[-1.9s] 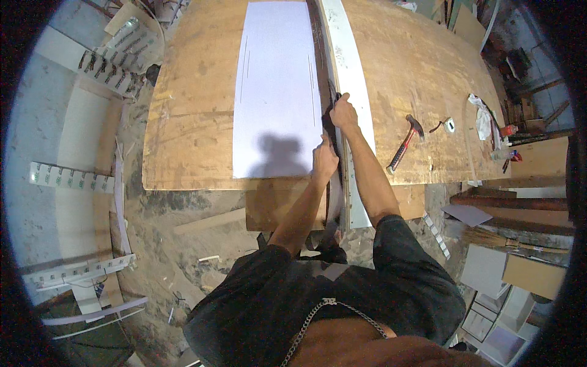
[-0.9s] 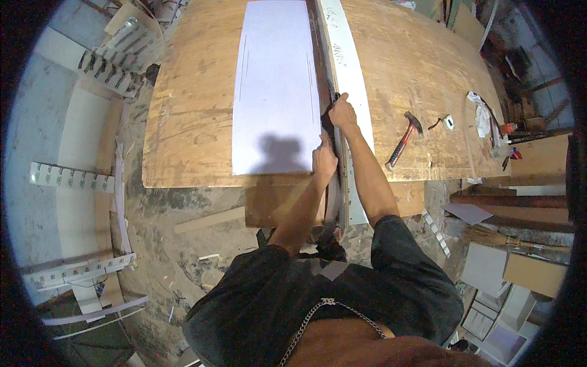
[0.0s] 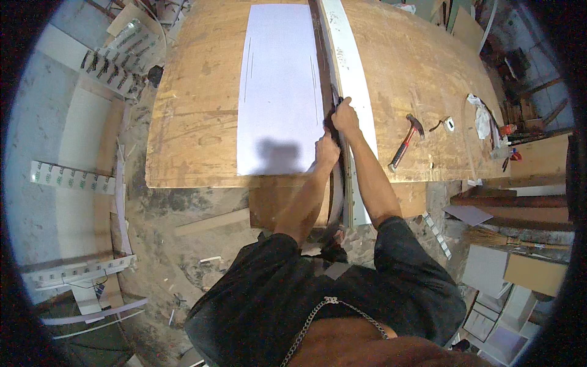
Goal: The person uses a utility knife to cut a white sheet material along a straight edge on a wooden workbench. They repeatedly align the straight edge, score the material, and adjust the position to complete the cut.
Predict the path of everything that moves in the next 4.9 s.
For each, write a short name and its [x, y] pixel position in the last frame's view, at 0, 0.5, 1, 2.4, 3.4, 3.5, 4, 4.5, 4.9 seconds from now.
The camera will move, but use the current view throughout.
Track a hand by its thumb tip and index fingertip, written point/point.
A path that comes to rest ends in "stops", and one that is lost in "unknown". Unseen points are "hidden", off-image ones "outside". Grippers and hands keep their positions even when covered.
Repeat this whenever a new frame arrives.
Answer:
left hand: [333, 142]/[324, 126] [338, 171]/[327, 159] [334, 156]/[325, 140] [336, 155]/[327, 141] [337, 140]/[325, 127] [338, 153]/[327, 139] [336, 164]/[328, 152] [332, 146]/[323, 132] [338, 144]/[327, 128]

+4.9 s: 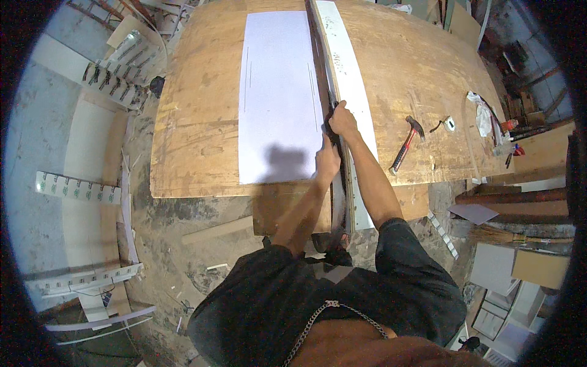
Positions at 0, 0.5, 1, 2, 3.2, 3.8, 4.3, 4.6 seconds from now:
left hand: [335, 147]/[323, 132] [334, 154]/[323, 141] [330, 149]/[320, 135] [334, 159]/[321, 146] [332, 148]/[319, 131] [332, 146]/[322, 133] [333, 157]/[322, 143] [331, 153]/[319, 137]

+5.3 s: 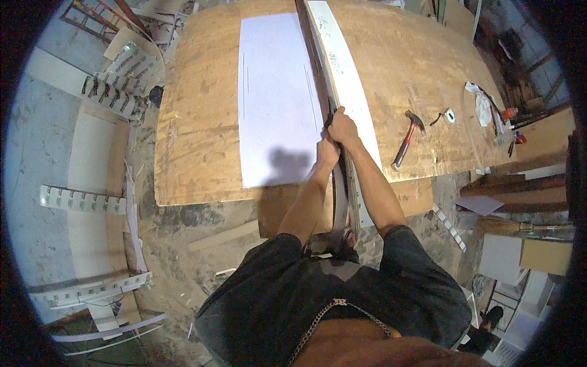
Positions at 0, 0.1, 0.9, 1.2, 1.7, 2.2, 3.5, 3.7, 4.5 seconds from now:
left hand: [335, 143]/[323, 127] [332, 144]/[320, 129] [339, 153]/[327, 138] [338, 144]/[331, 135] [340, 157]/[329, 143] [336, 151]/[325, 137] [338, 155]/[327, 144] [340, 156]/[328, 144] [339, 153]/[325, 140]

